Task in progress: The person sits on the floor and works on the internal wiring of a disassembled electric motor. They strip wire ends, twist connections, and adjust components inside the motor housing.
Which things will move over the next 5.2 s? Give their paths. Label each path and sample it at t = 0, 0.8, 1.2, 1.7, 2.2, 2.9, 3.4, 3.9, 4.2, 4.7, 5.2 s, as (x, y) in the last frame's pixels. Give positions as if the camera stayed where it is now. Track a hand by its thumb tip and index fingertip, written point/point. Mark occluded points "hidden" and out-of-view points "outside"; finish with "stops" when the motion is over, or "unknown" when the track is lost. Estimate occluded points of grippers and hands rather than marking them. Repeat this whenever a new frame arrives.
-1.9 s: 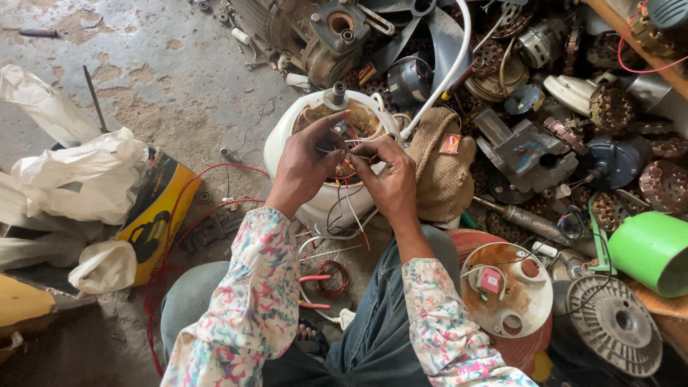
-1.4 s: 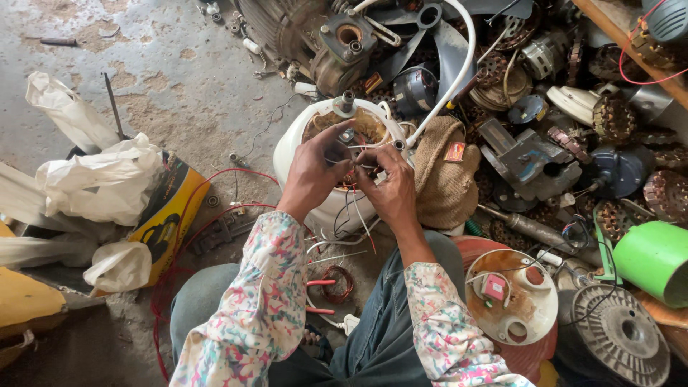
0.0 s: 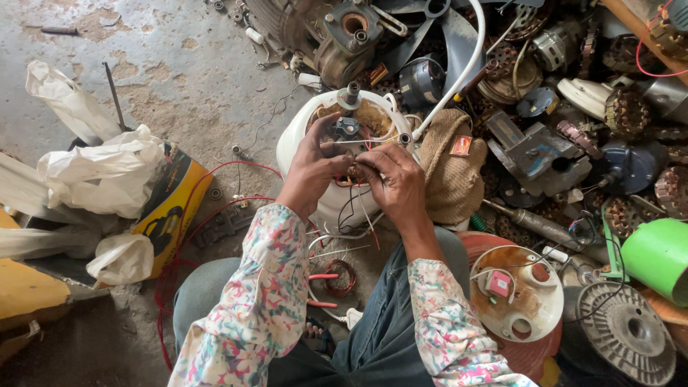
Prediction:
left hand: (350, 161)/(339, 116) (342, 150)/(328, 108) (344, 149)/(319, 97) (346, 148)/(319, 95) (342, 150)/(312, 95) (339, 151)/(330, 93) (335, 153)/(327, 81) (335, 148)/(317, 80) (336, 149)/(316, 80) (333, 148)/(309, 80) (343, 150)/(321, 80)
right hand: (359, 166)/(361, 157) (342, 164)/(348, 151) (349, 153)/(349, 139) (355, 152)/(354, 143) (351, 153)/(348, 144) (354, 153)/(354, 144) (351, 151)/(352, 144) (344, 151)/(352, 141) (350, 151)/(351, 142) (343, 148)/(346, 142) (351, 150)/(355, 141)

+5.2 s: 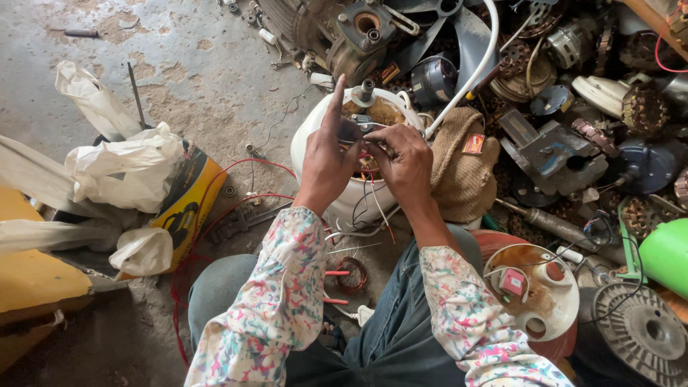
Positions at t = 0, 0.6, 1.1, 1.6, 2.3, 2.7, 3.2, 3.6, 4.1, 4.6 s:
thin white wire: (372, 127) (387, 118) (401, 119) (408, 115) (399, 117) (399, 114) (402, 109) (407, 111) (405, 111) (403, 106)
left hand: (358, 145)/(337, 76) (377, 157)/(369, 110) (385, 150)/(377, 93) (381, 150)/(383, 91) (383, 151)/(374, 87) (382, 149)/(372, 86) (387, 149)/(380, 88) (388, 152)/(384, 89) (388, 150)/(385, 87) (386, 152)/(374, 85)
right hand: (366, 145)/(370, 136) (386, 130)/(391, 125) (399, 129)/(399, 119) (407, 129)/(406, 122) (390, 143)/(397, 133) (394, 138)/(398, 130) (396, 128)/(408, 121) (414, 109)/(407, 116) (410, 108)/(406, 117) (392, 140)/(394, 133)

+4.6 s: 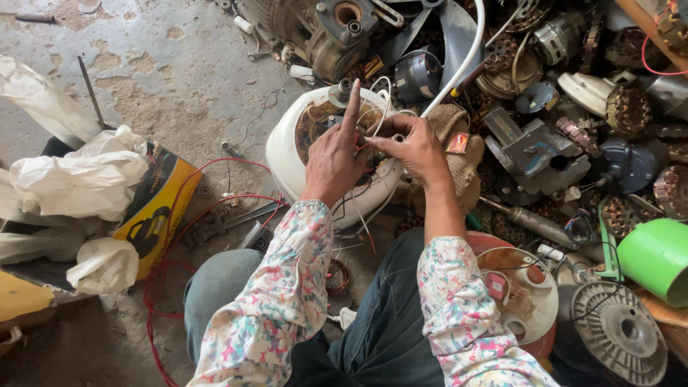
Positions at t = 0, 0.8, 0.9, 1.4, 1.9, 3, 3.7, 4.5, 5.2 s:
left hand: (365, 154)/(351, 83) (361, 151)/(346, 80) (361, 151)/(344, 81) (363, 153)/(356, 85) (363, 154)/(355, 87) (364, 147)/(354, 81) (367, 137)/(340, 75) (364, 144)/(363, 127) (366, 147)/(359, 141)
right hand: (371, 141)/(374, 133) (371, 129)/(374, 124) (372, 124)/(375, 122) (385, 111)/(384, 113) (390, 108)/(386, 106) (372, 127)/(381, 121) (375, 115)/(372, 108) (366, 129)/(370, 121) (369, 124)/(372, 120)

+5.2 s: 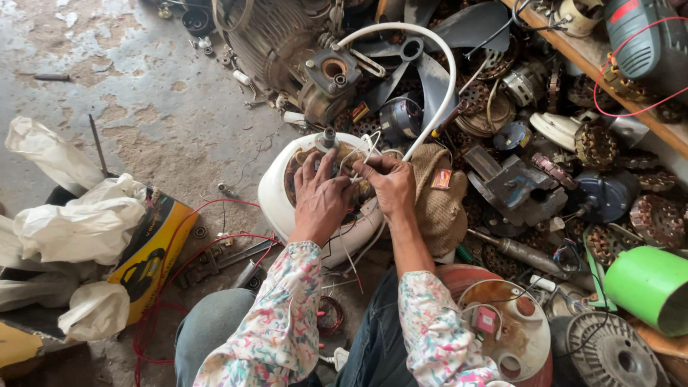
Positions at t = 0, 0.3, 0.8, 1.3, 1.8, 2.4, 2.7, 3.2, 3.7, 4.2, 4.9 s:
right hand: (356, 166)/(359, 162) (357, 164)/(360, 162) (353, 172)/(358, 169) (368, 155)/(366, 158) (386, 146)/(388, 153) (388, 146)/(376, 151) (385, 148)/(377, 153) (387, 149)/(375, 155) stops

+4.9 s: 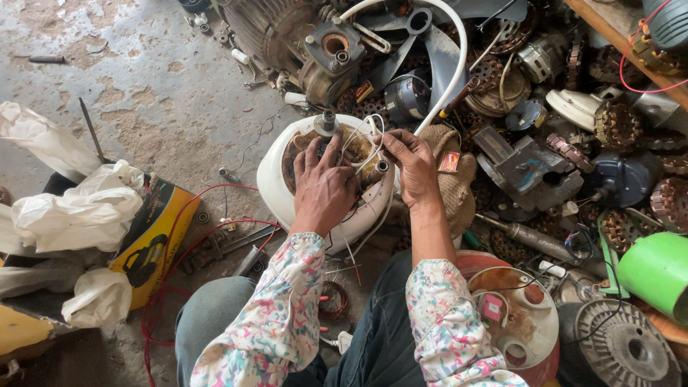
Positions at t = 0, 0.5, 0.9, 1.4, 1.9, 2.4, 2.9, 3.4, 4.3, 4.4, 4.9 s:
thin white wire: (372, 138) (373, 136) (367, 134) (364, 132) (360, 133) (366, 134) (373, 138) (365, 131) (358, 138) stops
right hand: (387, 136)/(382, 139) (393, 129)/(380, 138) (358, 165)/(363, 155) (357, 152)/(360, 151) (359, 144)/(363, 143) (374, 130)/(372, 131) (385, 120)/(382, 130) (386, 143)/(383, 133) (368, 151)/(360, 150) (369, 145)/(362, 139) (371, 139)/(369, 138)

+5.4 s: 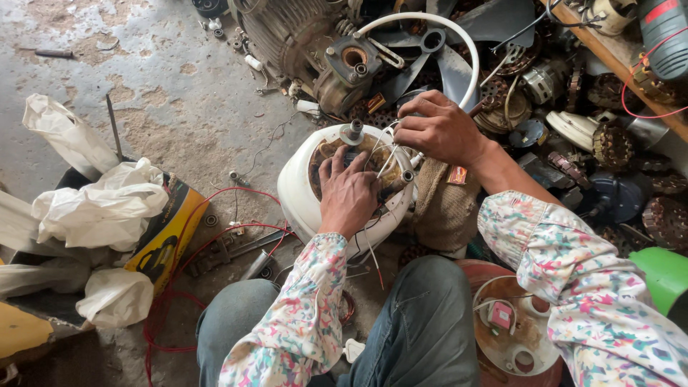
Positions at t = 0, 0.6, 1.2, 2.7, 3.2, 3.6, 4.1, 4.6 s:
right hand: (397, 141)/(401, 138) (389, 154)/(389, 143) (395, 143)/(401, 136) (391, 159)/(383, 146) (386, 149)/(388, 144) (392, 150)/(399, 140) (394, 152)/(394, 134) (387, 154)/(390, 148)

